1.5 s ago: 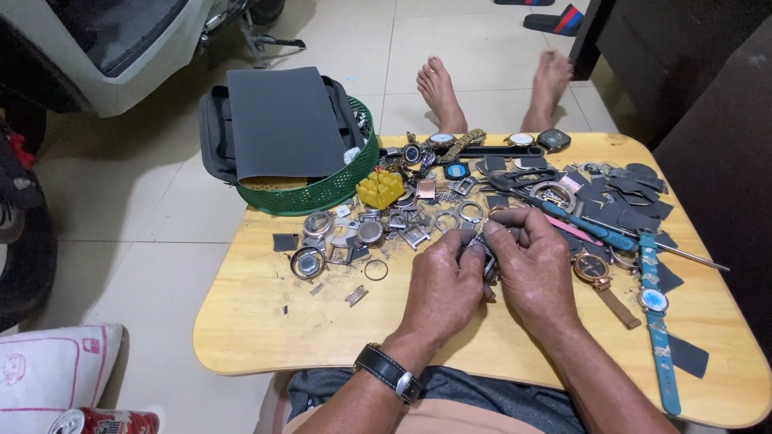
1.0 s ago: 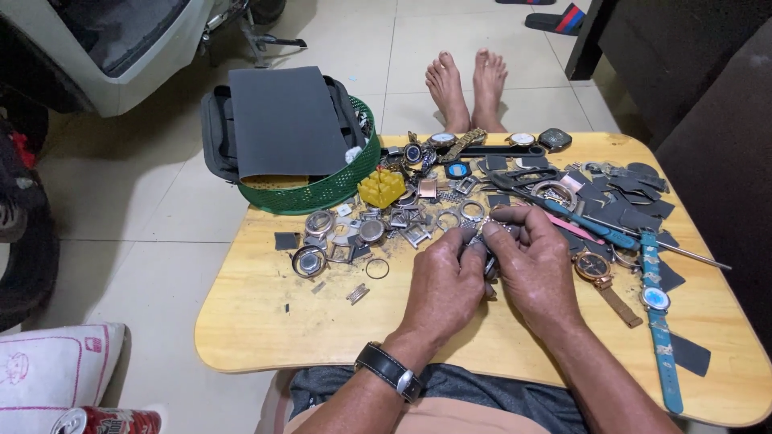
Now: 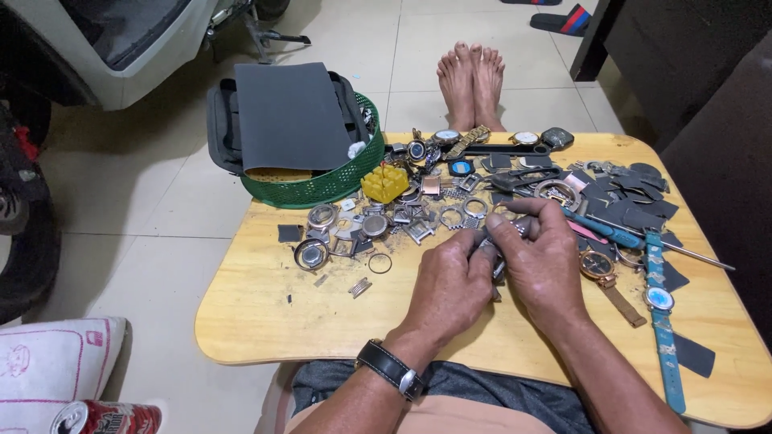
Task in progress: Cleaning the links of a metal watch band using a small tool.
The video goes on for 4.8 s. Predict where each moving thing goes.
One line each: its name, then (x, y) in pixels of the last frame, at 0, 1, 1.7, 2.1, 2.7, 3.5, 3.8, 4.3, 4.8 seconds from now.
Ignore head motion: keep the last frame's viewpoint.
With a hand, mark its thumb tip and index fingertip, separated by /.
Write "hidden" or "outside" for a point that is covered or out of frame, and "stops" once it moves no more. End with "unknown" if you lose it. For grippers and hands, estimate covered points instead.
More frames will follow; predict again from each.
left hand: (490, 255)/(500, 252) (484, 245)/(494, 241) (486, 246)/(496, 238) (486, 249)/(498, 242) (484, 244)/(490, 235) (476, 243)/(488, 241) (474, 241)/(481, 238) (471, 241)/(485, 245) (469, 243)/(485, 244)
right hand: (489, 219)/(508, 203) (492, 225)/(495, 212) (497, 224)/(508, 205) (490, 228)/(501, 200) (496, 218)/(507, 202) (489, 217)/(490, 206) (487, 225)/(494, 210) (480, 225)/(484, 210) (478, 232)/(492, 205)

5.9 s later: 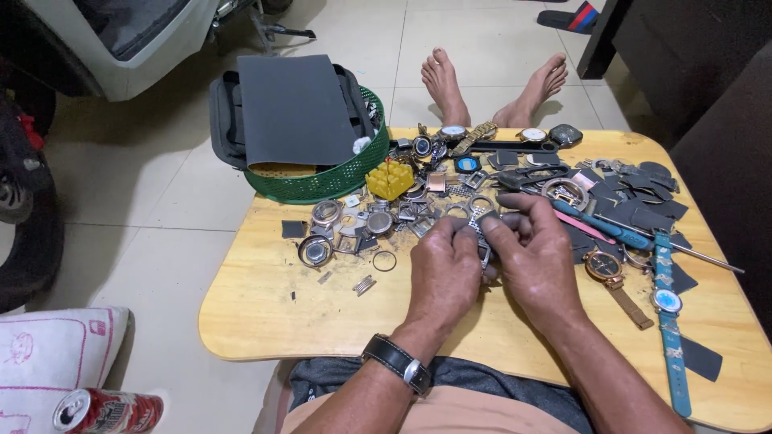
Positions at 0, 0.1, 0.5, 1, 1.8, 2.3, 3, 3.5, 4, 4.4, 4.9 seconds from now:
silver metal link watch band: (482, 241) (486, 241) (489, 240) (488, 242) (492, 242) (498, 250) (485, 250) (495, 244) (494, 247) (490, 245) (492, 240)
left hand: (463, 234)/(477, 231) (472, 236)/(483, 232) (474, 237)/(488, 237) (475, 236)/(489, 238) (479, 241)/(491, 240) (481, 248)/(493, 251) (467, 234)/(480, 234) (476, 242)/(487, 238) (486, 261)/(496, 243) (479, 258)/(489, 238) (476, 252)/(489, 238)
right hand: (489, 222)/(501, 198) (495, 220)/(509, 199) (503, 214)/(513, 196) (495, 221)/(507, 199) (500, 217)/(513, 200) (493, 214)/(505, 198) (485, 221)/(501, 202) (497, 212)/(512, 198) (492, 211)/(512, 196) (493, 209)/(504, 195) (477, 227)/(494, 199)

